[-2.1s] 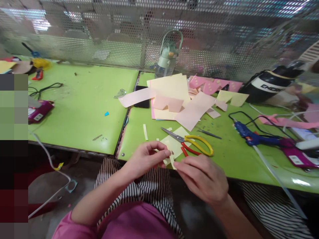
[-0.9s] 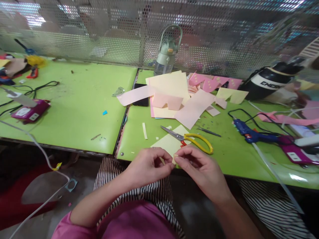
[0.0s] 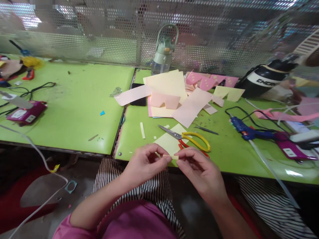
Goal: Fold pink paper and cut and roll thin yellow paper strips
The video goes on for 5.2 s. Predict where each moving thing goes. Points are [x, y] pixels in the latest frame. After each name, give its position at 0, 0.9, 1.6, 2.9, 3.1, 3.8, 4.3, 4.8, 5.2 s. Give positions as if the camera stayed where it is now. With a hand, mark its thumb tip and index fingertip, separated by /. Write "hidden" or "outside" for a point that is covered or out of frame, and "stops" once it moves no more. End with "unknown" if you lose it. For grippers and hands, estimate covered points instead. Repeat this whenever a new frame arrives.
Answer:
right hand: [177, 160]/[176, 159] [177, 157]/[177, 160] [173, 156]/[174, 155] [173, 158]/[168, 156] [172, 156]/[169, 154] [173, 156]/[170, 154] [173, 158]/[169, 155] [179, 161]/[177, 156] [174, 167]/[170, 161]

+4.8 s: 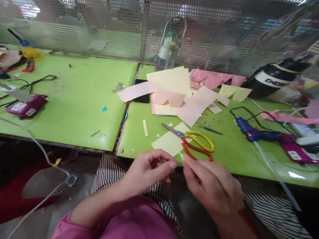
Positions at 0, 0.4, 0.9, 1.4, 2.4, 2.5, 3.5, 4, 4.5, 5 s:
thin pale yellow paper strip: [181, 157] [173, 158] [176, 157] [174, 158] stops
left hand: [175, 160]/[173, 163] [175, 157]/[170, 162] [175, 160]/[171, 160] [173, 159]/[169, 161] [170, 159]/[167, 163] [173, 162]/[169, 161] [174, 157]/[169, 159] [174, 155]/[169, 157] [178, 160]/[168, 161] [180, 164]/[170, 163]
right hand: [184, 161]/[182, 156] [178, 167]/[174, 161] [180, 156]/[177, 157] [178, 156]/[178, 159] [179, 157]/[181, 163] [180, 157]/[181, 161] [185, 162]/[181, 158] [176, 160]/[177, 165] [183, 164]/[178, 162] [182, 165]/[176, 167]

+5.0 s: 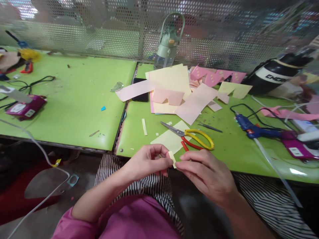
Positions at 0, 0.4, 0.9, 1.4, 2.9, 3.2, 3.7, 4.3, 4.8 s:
thin pale yellow paper strip: [172, 159] [173, 160] [173, 159] [171, 156] [172, 153] [173, 158] [177, 151] [160, 133] [163, 130]
scissors with red and yellow handles: [185, 135] [185, 135] [185, 135] [185, 135] [185, 135] [185, 135] [185, 135] [190, 135] [196, 157]
left hand: [179, 162]/[169, 161] [176, 164]/[169, 163] [174, 164]/[170, 164] [175, 157]/[166, 159] [173, 157]/[168, 158] [173, 161]/[169, 162] [178, 154]/[172, 154] [163, 135]/[155, 137] [167, 134]/[158, 137]
right hand: [181, 163]/[175, 164] [177, 161]/[176, 162] [174, 160]/[176, 163] [177, 158]/[177, 163] [174, 157]/[175, 162] [174, 157]/[175, 159] [180, 149]/[177, 150] [204, 145]/[201, 140] [200, 180]/[192, 162]

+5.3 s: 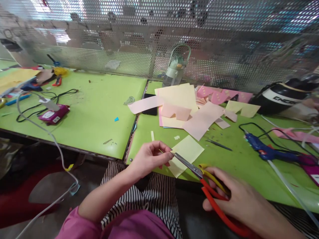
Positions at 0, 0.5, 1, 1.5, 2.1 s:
thin pale yellow paper strip: [172, 153] [173, 154] [174, 151] [174, 151] [183, 170]
left hand: [175, 154]/[170, 154] [176, 154]/[170, 155] [178, 152]/[172, 153] [176, 151]/[172, 153] [181, 168]/[182, 168]
right hand: [203, 199]/[201, 179] [201, 197]/[203, 182] [200, 190]/[202, 177] [199, 189]/[199, 179] [183, 170]/[192, 166]

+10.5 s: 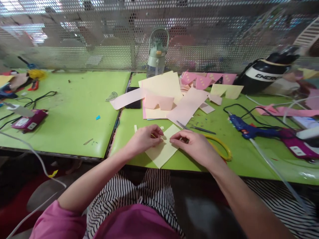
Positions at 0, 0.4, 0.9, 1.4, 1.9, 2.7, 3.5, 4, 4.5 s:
thin pale yellow paper strip: [165, 139] [166, 139] hidden hidden hidden [162, 148] [158, 152] [156, 144] [160, 143]
scissors with red and yellow handles: [200, 135] [200, 135] [200, 135] [200, 135] [200, 135] [200, 135] [200, 138] [223, 162] [201, 180]
left hand: [162, 140]/[162, 137] [162, 139]/[163, 136] [133, 128]/[135, 129] [136, 132]/[139, 130] [140, 134]/[141, 130] [162, 147]/[161, 143] [159, 150]/[155, 150] [156, 143]/[154, 145] [160, 142]/[158, 144]
right hand: [171, 139]/[170, 141] [172, 138]/[173, 141] [177, 147]/[180, 149] [150, 136]/[151, 137] [160, 135]/[163, 138] [161, 151]/[162, 153] [209, 151]/[203, 141] [219, 176]/[222, 162] [207, 210]/[195, 181]

